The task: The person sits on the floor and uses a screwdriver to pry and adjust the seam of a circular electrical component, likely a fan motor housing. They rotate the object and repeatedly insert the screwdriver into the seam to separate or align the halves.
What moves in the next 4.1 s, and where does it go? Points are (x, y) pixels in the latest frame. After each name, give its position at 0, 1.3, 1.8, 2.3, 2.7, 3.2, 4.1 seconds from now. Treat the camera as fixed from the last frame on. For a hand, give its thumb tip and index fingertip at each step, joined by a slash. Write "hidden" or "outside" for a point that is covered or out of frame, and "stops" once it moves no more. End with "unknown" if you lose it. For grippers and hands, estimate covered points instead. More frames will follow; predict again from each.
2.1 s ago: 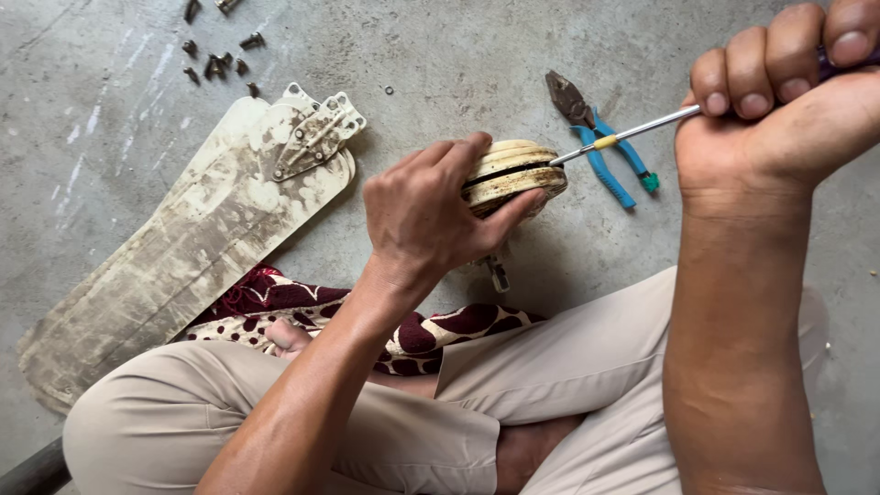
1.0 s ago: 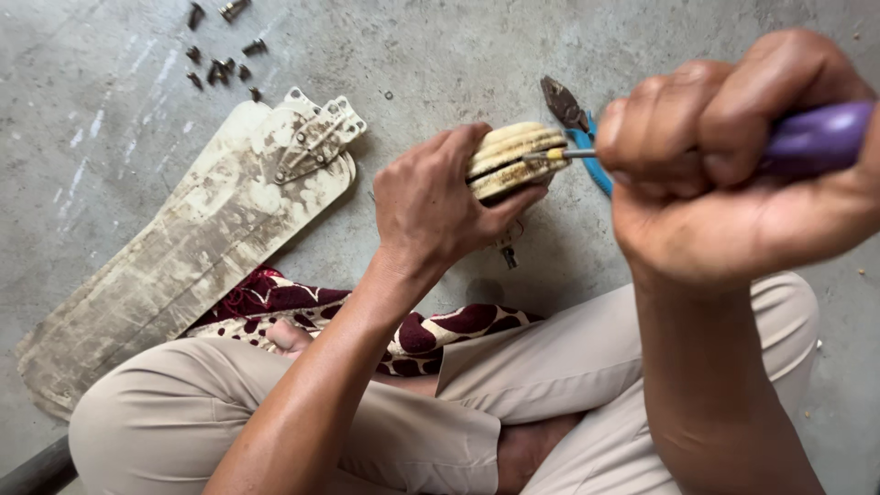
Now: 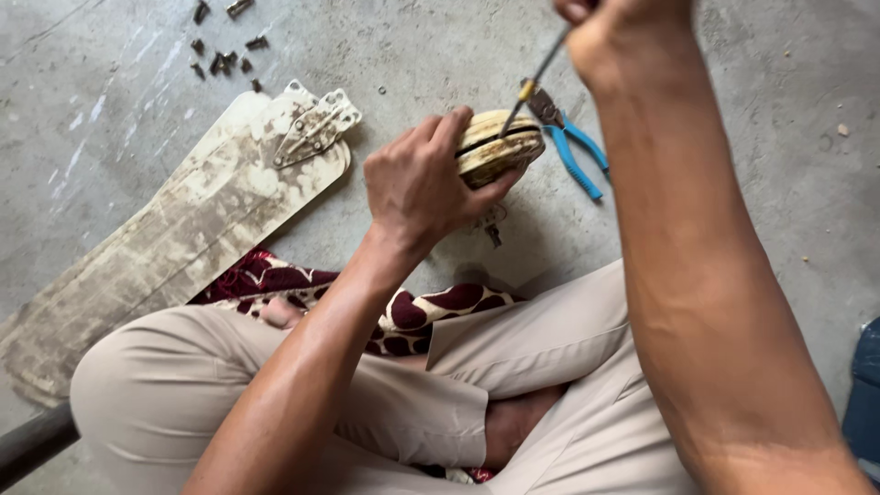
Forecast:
round cream fan motor housing: (487, 151) (505, 175) (498, 171) (503, 174) (501, 177) (493, 166) (480, 160)
purple-handled screwdriver: (554, 49) (585, 79) (631, 89) (647, 149) (588, 78) (610, 67) (619, 105)
left hand: (518, 175)/(465, 123) (523, 208)/(497, 141) (521, 198)/(485, 130) (524, 206)/(496, 137) (523, 210)/(489, 139) (526, 192)/(473, 142) (526, 184)/(470, 137)
right hand: outside outside outside/(747, 42) (854, 85)/(770, 126) outside/(655, 0) outside/(698, 13) (854, 22)/(740, 55)

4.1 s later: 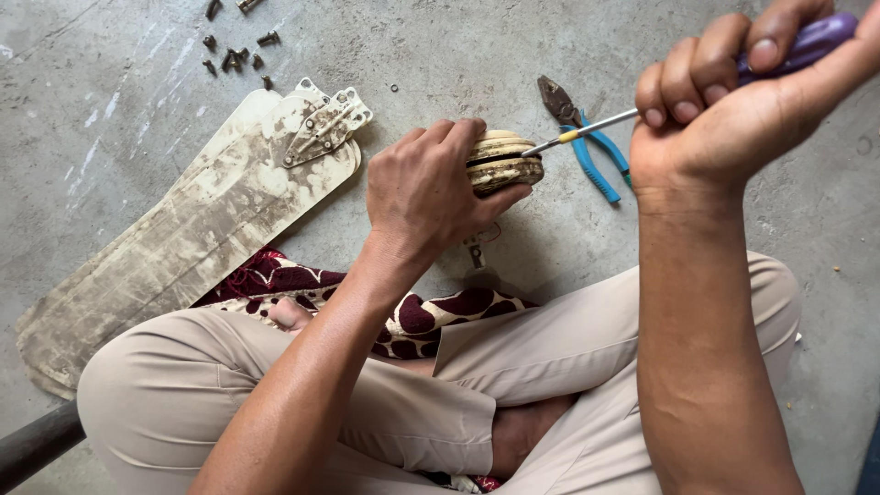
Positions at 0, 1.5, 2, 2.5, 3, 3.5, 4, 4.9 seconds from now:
round cream fan motor housing: (484, 166) (471, 161) (479, 177) (483, 178) (474, 173) (494, 164) (491, 147) (494, 145)
purple-handled screwdriver: (633, 114) (600, 50) (597, 74) (574, 71) (610, 67) (699, 12) (689, 96) (665, 72)
left hand: (531, 193)/(475, 142) (510, 175)/(451, 131) (522, 202)/(469, 153) (521, 203)/(470, 150) (524, 181)/(474, 136) (528, 172)/(487, 119) (503, 151)/(464, 131) (531, 178)/(491, 102)
right hand: outside/(766, 67) outside outside outside outside outside outside/(819, 77) (805, 23)/(735, 64)

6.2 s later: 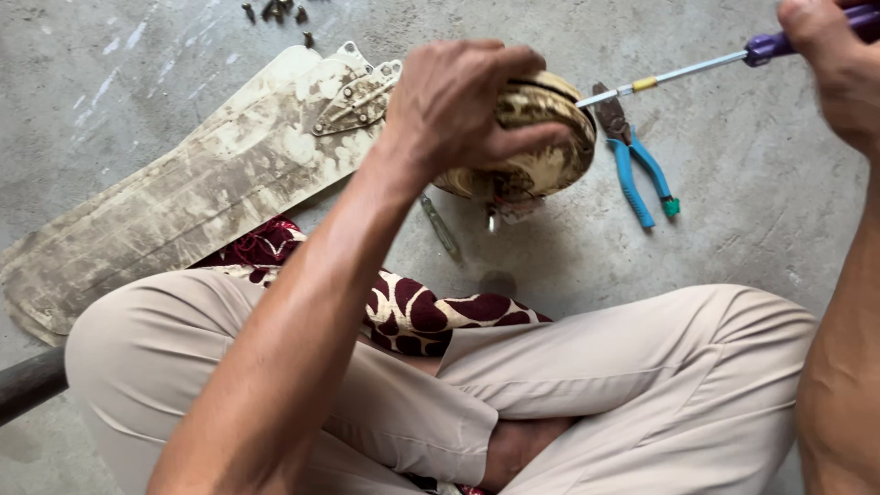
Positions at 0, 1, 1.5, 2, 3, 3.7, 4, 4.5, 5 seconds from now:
round cream fan motor housing: (517, 138) (514, 146) (504, 141) (505, 145) (500, 137) (493, 138) (484, 138) (477, 122) (482, 123)
purple-handled screwdriver: (729, 59) (651, 134) (619, 172) (606, 169) (616, 135) (654, 116) (614, 166) (585, 129) (571, 133)
blue-handled pliers: (627, 147) (627, 147) (627, 147) (613, 136) (622, 143) stops
left hand: (565, 137)/(528, 72) (541, 176)/(502, 52) (525, 165)/(501, 75) (526, 159)/(494, 80) (521, 137)/(478, 73) (513, 135)/(466, 64) (521, 149)/(444, 68) (491, 124)/(389, 65) (477, 113)/(402, 71)
right hand: (801, 18)/(793, 54) (655, 150)/(705, 165) (619, 198)/(635, 186) (609, 174)/(626, 186) (622, 143)/(637, 143) (658, 131)/(666, 141) (617, 182)/(621, 183) (567, 160)/(567, 151) (553, 142)/(547, 124)

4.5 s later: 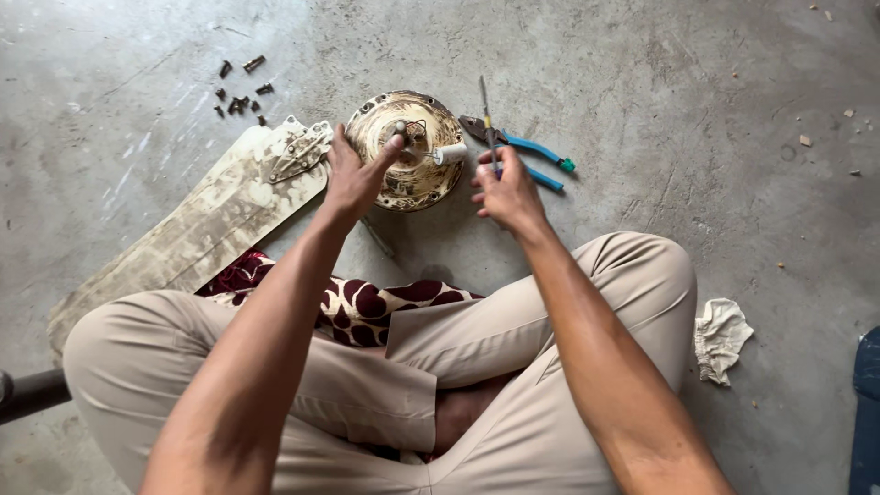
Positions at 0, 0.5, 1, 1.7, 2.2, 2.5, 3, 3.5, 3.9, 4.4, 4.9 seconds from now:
round cream fan motor housing: (404, 151) (411, 152) (414, 195) (424, 171) (424, 169) (442, 175) (443, 181) (439, 171) (433, 164) (439, 162) (432, 160)
purple-handled screwdriver: (491, 142) (487, 149) (481, 166) (505, 163) (505, 163) (558, 150) (553, 180) (524, 137) (469, 190) (500, 203) (486, 142)
left hand: (409, 148)/(334, 124) (395, 142)/(343, 126) (382, 171)/(355, 199) (419, 193)/(371, 145) (428, 161)/(398, 116) (445, 163)/(438, 129) (471, 223)/(440, 146) (474, 209)/(436, 143) (474, 185)/(410, 117) (478, 190)/(415, 118) (472, 179)/(412, 115)
right hand: (482, 167)/(484, 162) (474, 159)/(469, 147) (474, 169)/(469, 185) (498, 149)/(490, 169) (519, 171)/(521, 161) (573, 167)/(567, 149) (571, 197)/(574, 177) (545, 141)/(554, 122) (502, 223)/(488, 185) (521, 234)/(513, 205) (523, 133)/(520, 141)

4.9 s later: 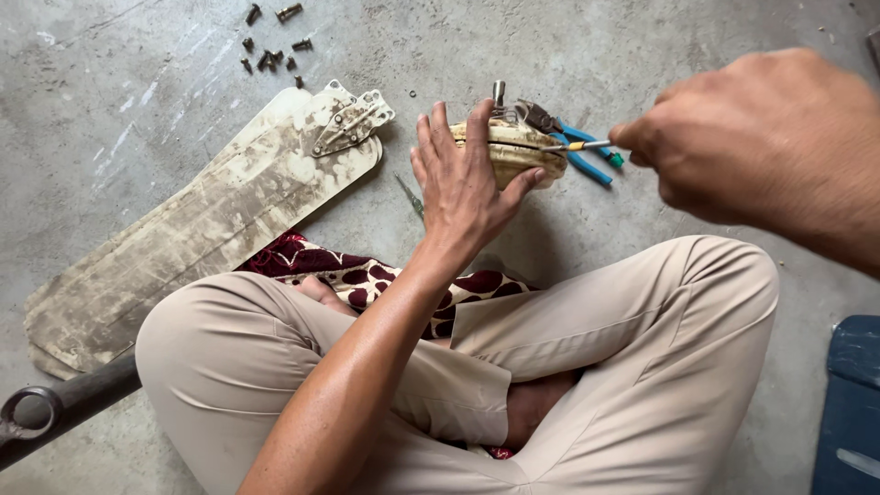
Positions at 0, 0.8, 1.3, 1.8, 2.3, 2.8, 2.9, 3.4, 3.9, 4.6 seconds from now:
round cream fan motor housing: (500, 151) (467, 125) (488, 136) (494, 138) (545, 144) (519, 140) (516, 142) (510, 146) (499, 141) (489, 124)
purple-handled screwdriver: (605, 143) (558, 211) (588, 172) (582, 124) (653, 84) (573, 61) (568, 62) (635, 51) (608, 180) (583, 106)
left hand: (540, 176)/(488, 101) (509, 162)/(482, 119) (476, 203)/(479, 138) (471, 162)/(437, 136) (504, 164)/(471, 174) (500, 206)/(452, 178) (501, 189)/(459, 165) (475, 182)/(460, 156) (464, 180)/(450, 160) (473, 174)/(456, 154)
right hand: (667, 141)/(635, 145) (572, 242)/(562, 207) (595, 186)/(600, 174) (564, 140)/(567, 142) (603, 118)/(622, 107) (524, 108)/(566, 80) (523, 111)/(564, 83) (594, 106)/(604, 88) (637, 214)/(631, 186) (633, 124)/(617, 110)

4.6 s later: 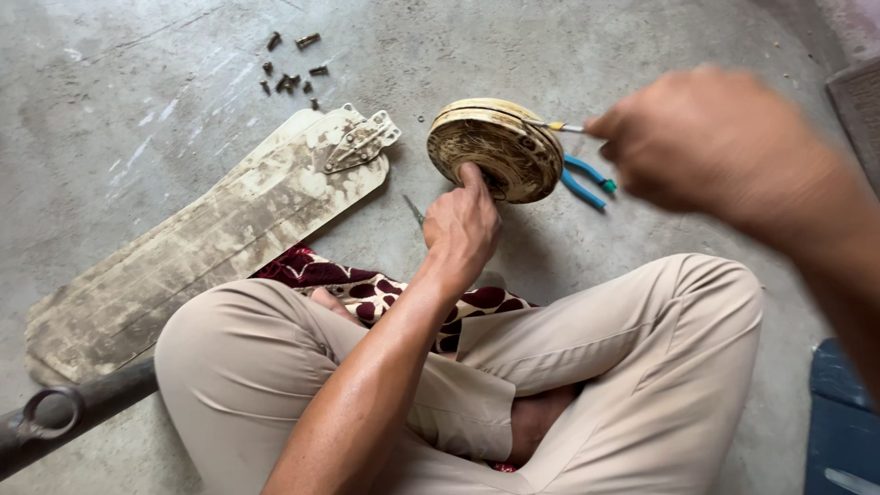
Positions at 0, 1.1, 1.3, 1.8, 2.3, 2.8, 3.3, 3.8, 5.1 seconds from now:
round cream fan motor housing: (495, 150) (502, 166) (505, 167) (497, 152) (501, 151) (500, 147) (507, 146) (522, 155) (507, 139)
purple-handled screwdriver: (586, 131) (603, 164) (619, 128) (607, 118) (610, 174) (626, 178) (634, 132) (647, 165) (633, 201)
left hand: (480, 195)/(463, 177) (479, 212)/(467, 196) (481, 215)/(468, 200) (492, 206)/(467, 187) (485, 191)/(472, 189) (485, 189)/(471, 184) (493, 192)/(471, 178) (491, 189)/(483, 181) (491, 163)/(469, 157)
right hand: (631, 145)/(615, 135) (633, 180)/(627, 161) (637, 137)/(645, 126) (620, 140)/(631, 140) (615, 184)/(631, 168) (644, 196)/(654, 206) (637, 143)/(684, 142) (654, 182)/(711, 173) (655, 224)/(639, 199)

